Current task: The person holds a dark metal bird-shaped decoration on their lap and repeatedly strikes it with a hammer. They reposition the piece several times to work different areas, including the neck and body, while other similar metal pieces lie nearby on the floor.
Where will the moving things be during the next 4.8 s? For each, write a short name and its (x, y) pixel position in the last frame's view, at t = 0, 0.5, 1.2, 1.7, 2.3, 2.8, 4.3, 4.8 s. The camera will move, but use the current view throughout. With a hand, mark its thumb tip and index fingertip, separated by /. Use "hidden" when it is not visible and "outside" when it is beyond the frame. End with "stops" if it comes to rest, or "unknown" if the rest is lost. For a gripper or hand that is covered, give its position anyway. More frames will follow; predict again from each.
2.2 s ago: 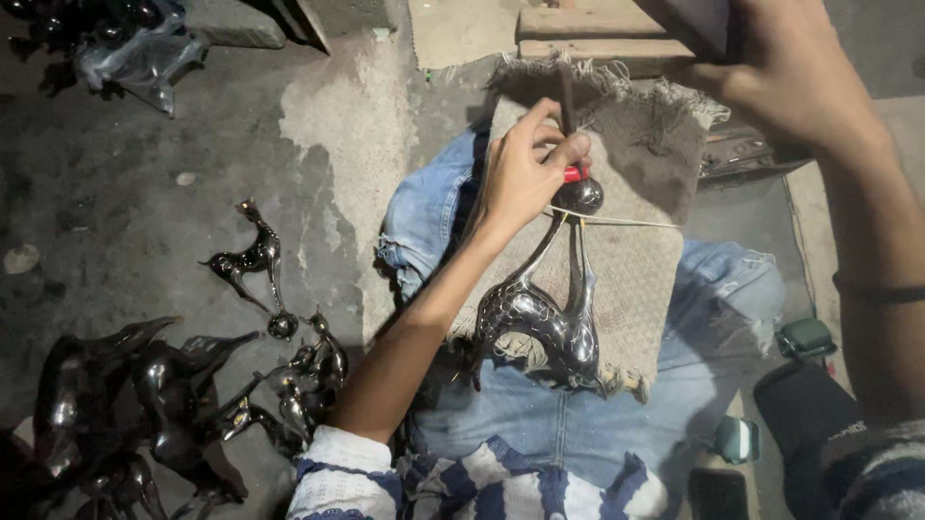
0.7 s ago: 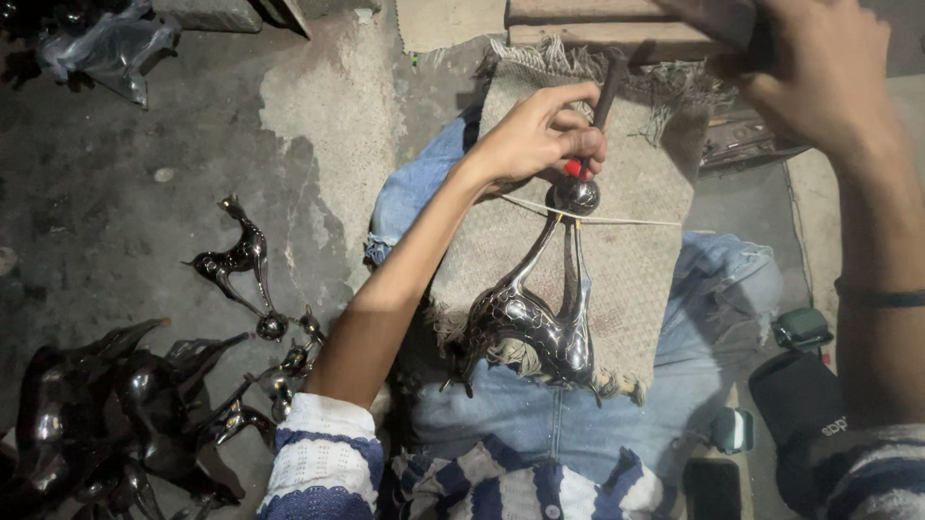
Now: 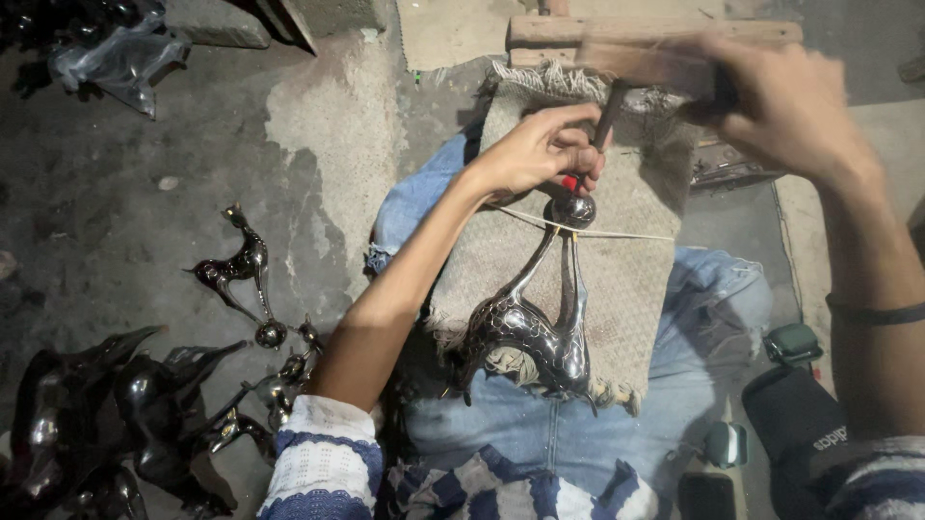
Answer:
thin metal chisel: (606, 126) (597, 121) (561, 138) (547, 135) (551, 134) (562, 130) (546, 134) (540, 141)
wooden mallet stick: (665, 68) (712, 17) (618, 23) (615, 16) (593, 48) (628, 14) (589, 59) (571, 25)
left hand: (601, 155)/(610, 132) (592, 155)/(601, 135) (565, 159)/(566, 141) (562, 145)/(556, 141) (566, 152)/(560, 146) (575, 153)/(569, 147) (562, 148)/(559, 145) (557, 151)/(551, 147)
right hand: (678, 106)/(697, 32) (687, 97)/(691, 16) (651, 78)/(650, 21) (633, 69)/outside (635, 65)/(617, 13) (648, 89)/(625, 24) (625, 72)/(603, 22) (608, 59)/(574, 29)

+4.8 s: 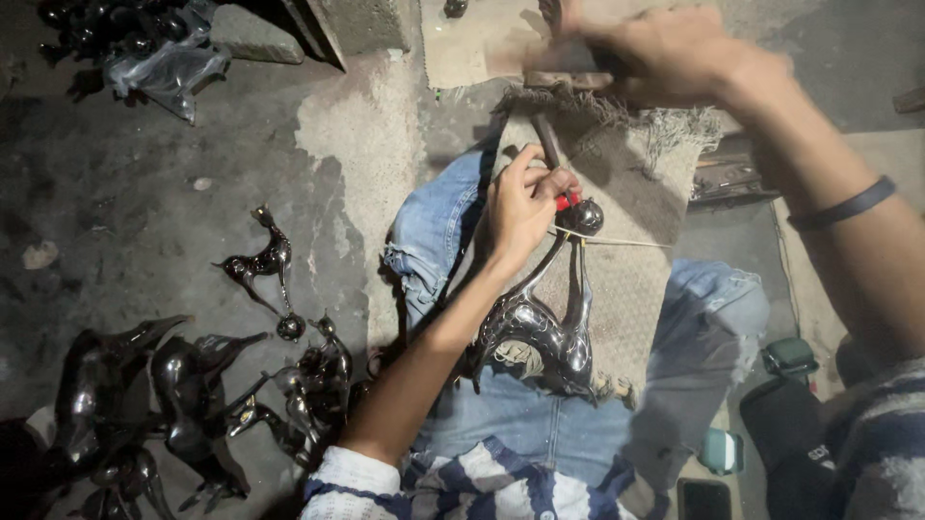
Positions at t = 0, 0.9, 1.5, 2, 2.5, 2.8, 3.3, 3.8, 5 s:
dark metal deer figurine with ball base: (545, 321) (545, 321) (545, 321) (545, 321) (543, 324) (568, 321) (572, 333) stops
thin metal chisel: (554, 157) (524, 168) (487, 231) (454, 287) (413, 315) (516, 360) (435, 246) (534, 263) (676, 210)
wooden mallet stick: (585, 55) (581, 77) (540, 131) (665, 191) (629, 372) (619, 385) (727, 271) (659, 227) (748, 244)
left hand: (569, 167)/(564, 163) (548, 176)/(541, 167) (559, 220)/(617, 198) (470, 287)/(474, 258) (443, 326)/(438, 308) (551, 395)/(544, 360) (483, 263)/(481, 249) (570, 287)/(566, 266) (644, 230)/(680, 203)
right hand: (618, 86)/(587, 59) (623, 114)/(577, 52) (584, 171)/(549, 98) (638, 243)/(665, 199) (580, 395)/(601, 371) (557, 409)/(569, 391) (658, 291)/(672, 273) (623, 262)/(636, 234) (707, 263)/(719, 256)

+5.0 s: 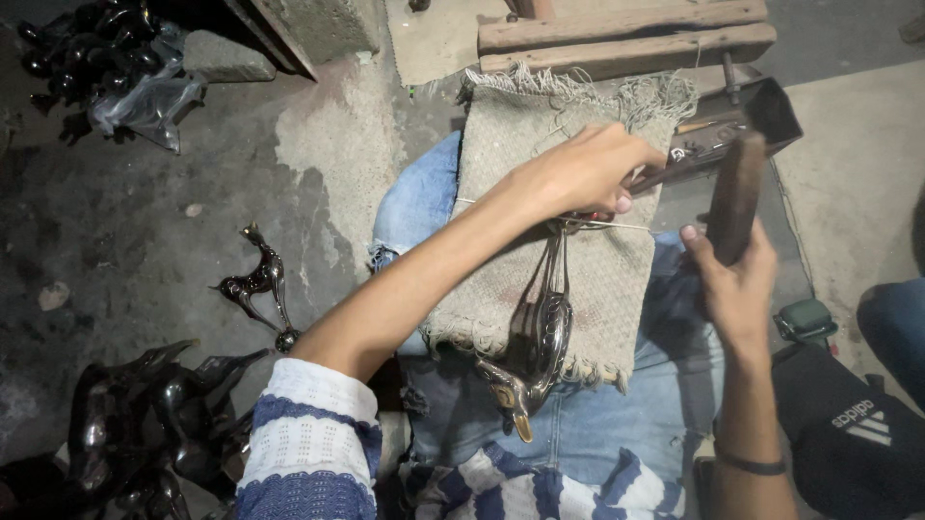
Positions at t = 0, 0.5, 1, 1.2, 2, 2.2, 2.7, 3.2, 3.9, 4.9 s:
thin metal chisel: (653, 178) (654, 190) (640, 154) (610, 111) (646, 183) (645, 187) (633, 157) (617, 157) (622, 162) (639, 171)
wooden mallet stick: (734, 205) (722, 218) (725, 233) (726, 241) (726, 218) (719, 215) (717, 196) (734, 182) (745, 120) (742, 169)
left hand: (622, 203)/(657, 170) (621, 213)/(667, 176) (626, 181)/(661, 141) (612, 151)/(625, 109) (616, 202)/(654, 171) (615, 205)/(657, 177) (610, 184)/(638, 146) (606, 188)/(624, 142) (590, 186)/(628, 144) (604, 195)/(643, 157)
right hand: (692, 230)/(707, 221) (684, 241)/(733, 206) (679, 259)/(712, 232) (679, 263)/(708, 238) (679, 246)/(705, 218) (679, 242)/(714, 203) (686, 230)/(716, 180) (686, 213)/(723, 176) (709, 180)/(730, 104) (707, 211)/(743, 153)

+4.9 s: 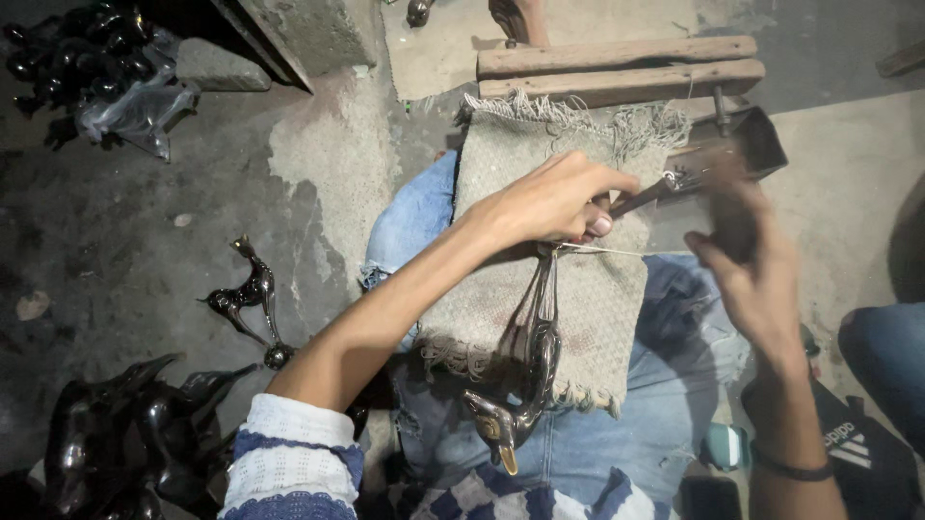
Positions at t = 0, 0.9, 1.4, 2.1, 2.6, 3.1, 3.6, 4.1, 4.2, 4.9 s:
thin metal chisel: (633, 201) (627, 197) (620, 188) (578, 188) (590, 184) (600, 191) (589, 178) (591, 181) (587, 182) (549, 183)
wooden mallet stick: (733, 202) (751, 187) (750, 154) (754, 80) (723, 154) (792, 149) (712, 190) (717, 137) (751, 101) (638, 63)
left hand: (599, 223)/(637, 187) (604, 218)/(639, 182) (597, 215)/(623, 173) (562, 207)/(577, 178) (571, 201)/(589, 174) (577, 211)/(601, 185) (578, 201)/(595, 180) (578, 200)/(595, 185) (576, 198)/(588, 184) (543, 202)/(550, 182)
right hand: (698, 242)/(733, 186) (695, 234)/(733, 169) (699, 204)/(735, 141) (712, 157)/(713, 91) (706, 185)/(712, 103) (716, 196)/(763, 130) (682, 229)/(712, 169) (684, 185)/(696, 113) (686, 171)/(704, 98) (642, 132)/(621, 80)

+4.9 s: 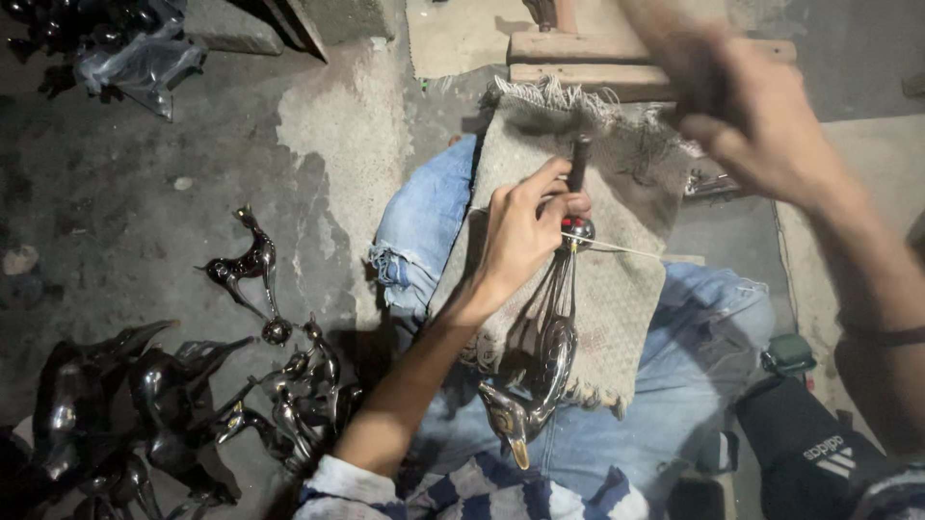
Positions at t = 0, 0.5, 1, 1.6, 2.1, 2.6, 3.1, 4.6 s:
dark metal deer figurine with ball base: (556, 344) (556, 344) (574, 362) (580, 350) stops
thin metal chisel: (577, 176) (560, 186) (553, 271) (587, 174) (612, 177) (619, 196) (608, 171) (562, 183)
wooden mallet stick: (685, 58) (620, 133) (661, 249) (728, 177) (784, 101) (712, 165) (714, 142) (680, 37)
left hand: (569, 196)/(578, 175) (555, 202)/(562, 189) (547, 312)/(564, 299) (584, 205)/(593, 180) (597, 199)/(615, 173) (597, 206)/(619, 188) (592, 194)/(615, 180) (559, 202)/(566, 192)
right hand: (679, 131)/(664, 75) (676, 155)/(638, 90) (613, 281)/(627, 271) (662, 241)/(689, 208) (743, 159)/(794, 93) (724, 213)/(730, 143) (712, 206)/(729, 134) (692, 119)/(659, 59)

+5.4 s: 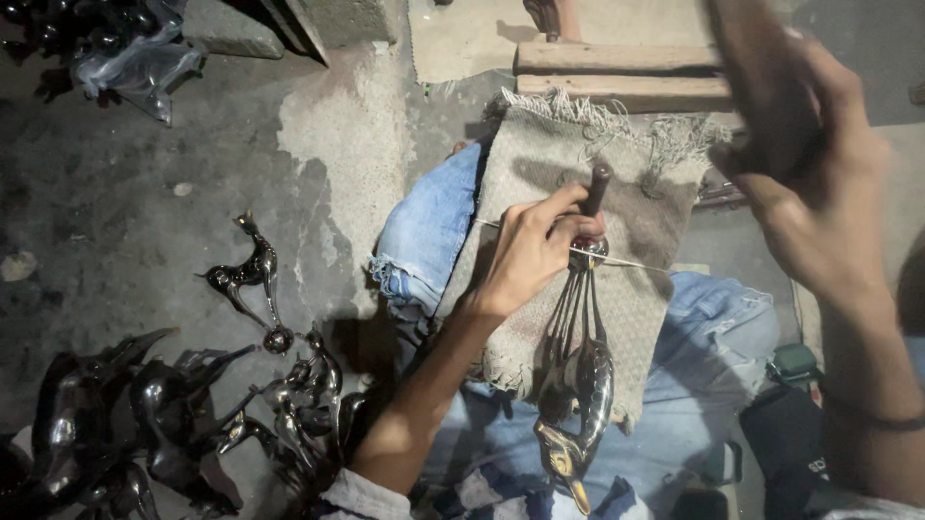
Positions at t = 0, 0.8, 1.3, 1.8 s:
thin metal chisel: (594, 198) (555, 199) (550, 199) (605, 175)
wooden mallet stick: (766, 87) (664, 122) (577, 151) (810, 165)
left hand: (580, 218)/(590, 204) (569, 212)/(568, 207) (569, 214)/(562, 211) (614, 204)/(608, 178)
right hand: (722, 164)/(762, 59) (702, 179)/(702, 92) (643, 133)/(600, 89) (700, 194)/(720, 186)

